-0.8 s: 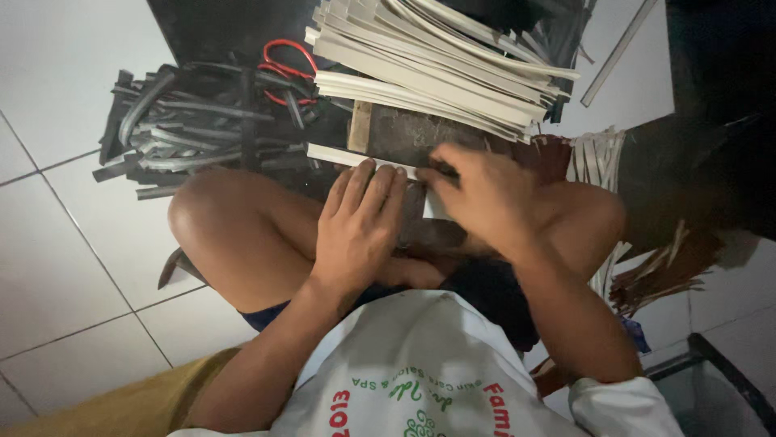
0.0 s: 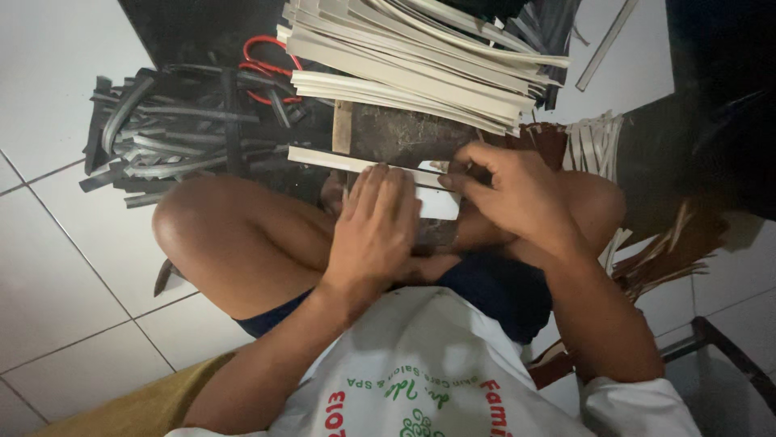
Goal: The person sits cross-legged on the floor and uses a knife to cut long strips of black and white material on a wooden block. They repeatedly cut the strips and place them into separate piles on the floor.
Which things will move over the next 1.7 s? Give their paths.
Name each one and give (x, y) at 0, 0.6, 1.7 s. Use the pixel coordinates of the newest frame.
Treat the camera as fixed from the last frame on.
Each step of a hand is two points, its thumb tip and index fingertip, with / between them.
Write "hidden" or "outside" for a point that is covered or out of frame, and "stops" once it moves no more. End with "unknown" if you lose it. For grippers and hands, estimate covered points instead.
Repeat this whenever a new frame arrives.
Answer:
long white strip: (372, 168) (366, 167) (357, 163)
left hand: (417, 224)/(413, 174) (418, 212)/(410, 174) (462, 255)/(442, 179)
right hand: (443, 179)/(451, 166) (457, 186)/(460, 174) (461, 187)/(469, 175)

